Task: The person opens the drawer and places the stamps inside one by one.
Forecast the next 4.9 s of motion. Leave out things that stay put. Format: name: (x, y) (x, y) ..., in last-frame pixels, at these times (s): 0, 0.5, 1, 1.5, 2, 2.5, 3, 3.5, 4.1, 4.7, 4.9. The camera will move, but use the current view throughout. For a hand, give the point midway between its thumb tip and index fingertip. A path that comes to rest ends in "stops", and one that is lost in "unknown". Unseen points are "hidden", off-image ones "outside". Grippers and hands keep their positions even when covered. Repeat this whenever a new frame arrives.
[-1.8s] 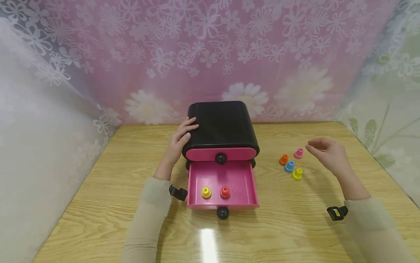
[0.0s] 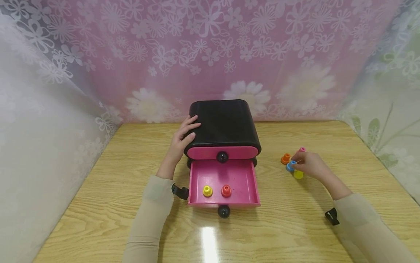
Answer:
blue stamp: (291, 166) (291, 162) (284, 161) (263, 173) (249, 180) (244, 182) (244, 186) stops
right hand: (295, 163) (295, 161) (289, 161) (270, 173) (254, 180) (251, 182) (250, 186) (249, 188) stops

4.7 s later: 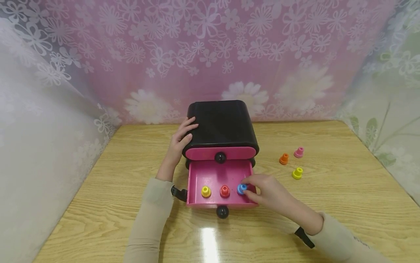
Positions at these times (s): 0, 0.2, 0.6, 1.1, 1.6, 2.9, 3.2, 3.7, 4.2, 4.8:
right hand: (246, 190) (246, 190) (246, 190) (246, 190) (246, 191) (241, 212) (238, 217) (235, 226) (234, 228) (232, 224)

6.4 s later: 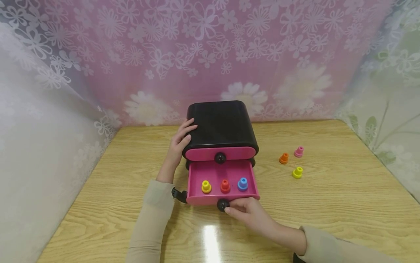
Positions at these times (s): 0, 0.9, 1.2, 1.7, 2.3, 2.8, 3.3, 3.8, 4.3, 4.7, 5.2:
pink drawer with black knob: (222, 184) (222, 183) (222, 182) (222, 180) (221, 176) (221, 173) (220, 172) (221, 168) stops
right hand: (228, 209) (228, 207) (228, 205) (228, 199) (227, 189) (227, 183) (227, 177) (226, 175) (226, 174) (227, 174) (229, 181)

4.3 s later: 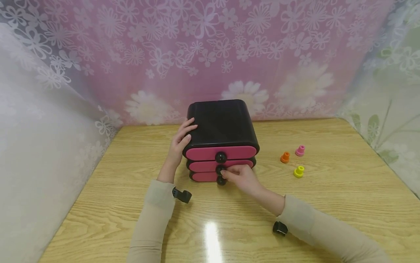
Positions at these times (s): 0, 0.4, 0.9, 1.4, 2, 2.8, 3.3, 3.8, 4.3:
pink drawer with black knob: (221, 177) (221, 177) (221, 177) (221, 177) (221, 177) (221, 179) (222, 181) (222, 185) (222, 187)
right hand: (227, 173) (228, 174) (230, 181) (227, 182) (226, 180) (226, 184) (226, 189) (227, 196) (227, 200)

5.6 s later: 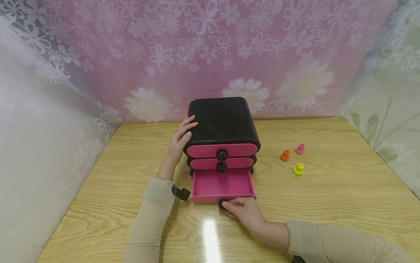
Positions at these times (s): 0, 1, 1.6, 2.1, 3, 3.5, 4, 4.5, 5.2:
right hand: (228, 204) (228, 207) (233, 216) (238, 204) (264, 177) (282, 166) (296, 161) (302, 162) (303, 166)

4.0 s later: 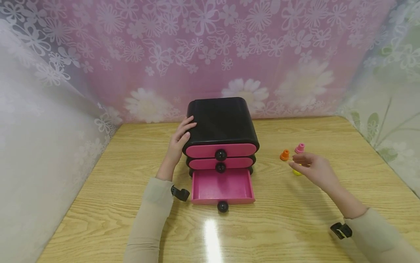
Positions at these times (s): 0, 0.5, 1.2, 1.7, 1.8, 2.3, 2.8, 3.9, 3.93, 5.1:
yellow stamp: (297, 172) (297, 172) (299, 170) (298, 169) (297, 170) (289, 171) (274, 175) (240, 181) (238, 181) (206, 193)
right hand: (295, 161) (301, 162) (302, 166) (302, 167) (302, 167) (294, 168) (279, 173) (245, 179) (244, 180) (211, 193)

